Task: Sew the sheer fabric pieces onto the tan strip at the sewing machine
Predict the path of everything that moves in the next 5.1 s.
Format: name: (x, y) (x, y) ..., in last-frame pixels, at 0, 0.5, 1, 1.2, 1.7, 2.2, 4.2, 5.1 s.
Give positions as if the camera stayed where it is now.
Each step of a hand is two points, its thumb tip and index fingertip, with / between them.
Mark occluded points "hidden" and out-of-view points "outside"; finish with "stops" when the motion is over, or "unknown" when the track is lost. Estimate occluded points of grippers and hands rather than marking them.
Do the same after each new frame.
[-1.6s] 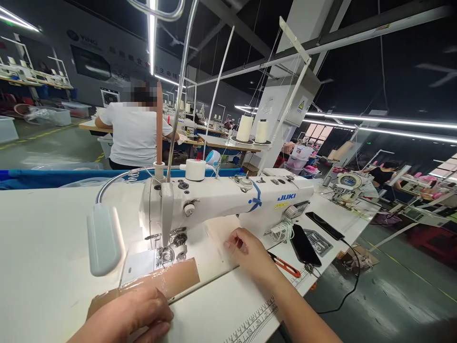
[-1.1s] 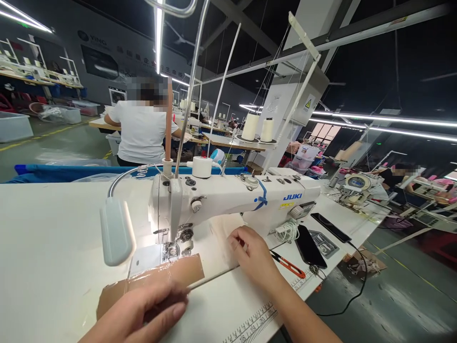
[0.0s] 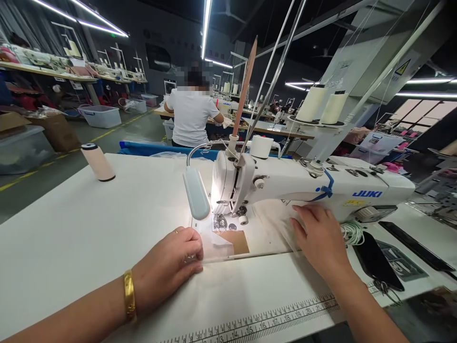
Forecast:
sheer white fabric piece: (213, 262) (208, 263) (201, 286) (202, 268) (208, 255) (208, 253) (201, 249) (207, 249)
left hand: (200, 260)/(197, 264) (199, 245)/(190, 259) unknown
right hand: (292, 219)/(285, 213) (228, 282)/(222, 291) (212, 285)/(207, 273) (206, 251)/(214, 252) (209, 249)/(218, 251) (212, 244)/(219, 249) (227, 247)/(216, 252) (226, 247)/(212, 244)

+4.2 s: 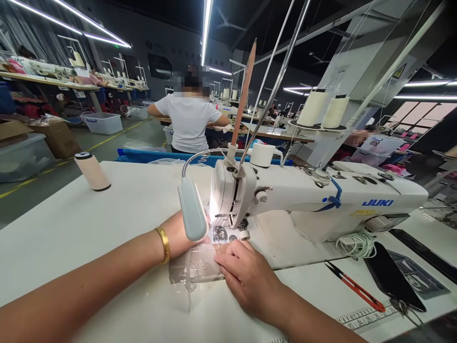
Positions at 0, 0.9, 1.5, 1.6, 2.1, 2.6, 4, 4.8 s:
sheer white fabric piece: (200, 267) (206, 267) (206, 265) (207, 266) (211, 258) (211, 256) (212, 252) (216, 245)
right hand: (228, 264)/(216, 269) (227, 263)/(212, 260) (225, 263)/(215, 265) (225, 263)/(215, 265) (224, 263)/(215, 261) (226, 261)/(213, 259) (228, 261)/(214, 257) (232, 259)/(223, 254)

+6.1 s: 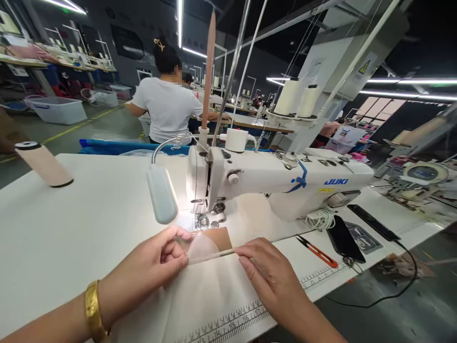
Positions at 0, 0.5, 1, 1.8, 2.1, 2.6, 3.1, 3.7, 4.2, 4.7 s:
sheer white fabric piece: (208, 272) (193, 276) (193, 290) (190, 286) (193, 286) (185, 285) (190, 295) (189, 326) (173, 282) (179, 266)
left hand: (193, 256)/(192, 244) (176, 273)/(179, 277) (180, 258)/(169, 273) (180, 264)/(179, 282) (183, 261)/(183, 280) (175, 252)/(171, 271) (185, 266)/(180, 273) (174, 322)/(168, 334) (182, 255)/(166, 265) (179, 250)/(174, 258)
right hand: (243, 262)/(230, 259) (217, 280)/(204, 273) (210, 257)/(217, 272) (202, 279)/(192, 261) (191, 274)/(189, 254) (190, 265)/(196, 268) (184, 279)/(197, 253) outside/(191, 330) (176, 279)/(186, 267) (180, 265)/(189, 255)

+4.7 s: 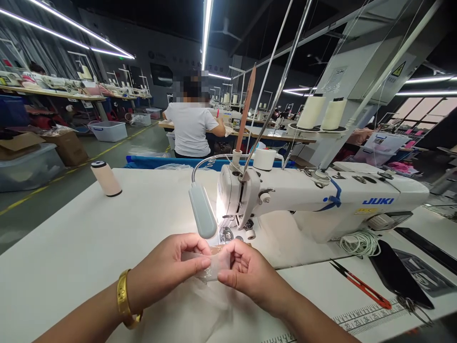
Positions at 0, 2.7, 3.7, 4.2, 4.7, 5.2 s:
sheer white fabric piece: (213, 276) (221, 267) (213, 304) (211, 273) (209, 264) (216, 263)
left hand: (212, 261)/(207, 268) (224, 257)/(209, 269) (212, 283)/(199, 291) (221, 256)/(211, 252) unknown
right hand: (215, 276)/(220, 267) (226, 253)/(230, 258) (223, 290)/(233, 292) (235, 276)/(239, 281) (238, 268)/(223, 272) (238, 264)/(224, 266)

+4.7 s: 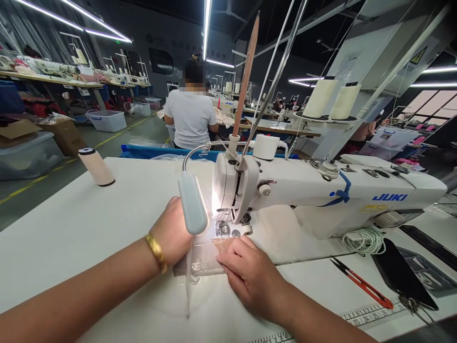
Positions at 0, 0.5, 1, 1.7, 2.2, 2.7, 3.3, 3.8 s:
sheer white fabric piece: (203, 259) (210, 257) (210, 256) (211, 255) (212, 254) (215, 250) (214, 248) (216, 242)
right hand: (233, 264)/(217, 267) (234, 260)/(218, 261) (232, 258)/(217, 256) (230, 257)/(217, 256) (229, 256)/(216, 253) (227, 255)/(217, 249) (230, 256)/(214, 255) (230, 252)/(215, 249)

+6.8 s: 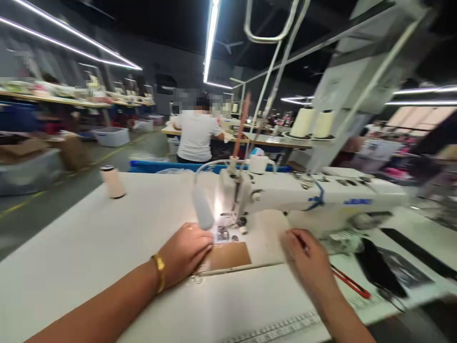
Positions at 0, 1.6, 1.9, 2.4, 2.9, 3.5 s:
sheer white fabric piece: (277, 238) (232, 260) (232, 265) (221, 269) (208, 274) (217, 265)
left hand: (213, 243)/(219, 251) (218, 255)/(213, 257) (220, 267)/(218, 276) unknown
right hand: (293, 235)/(289, 240) (248, 273)/(241, 272) (246, 274)/(242, 281) unknown

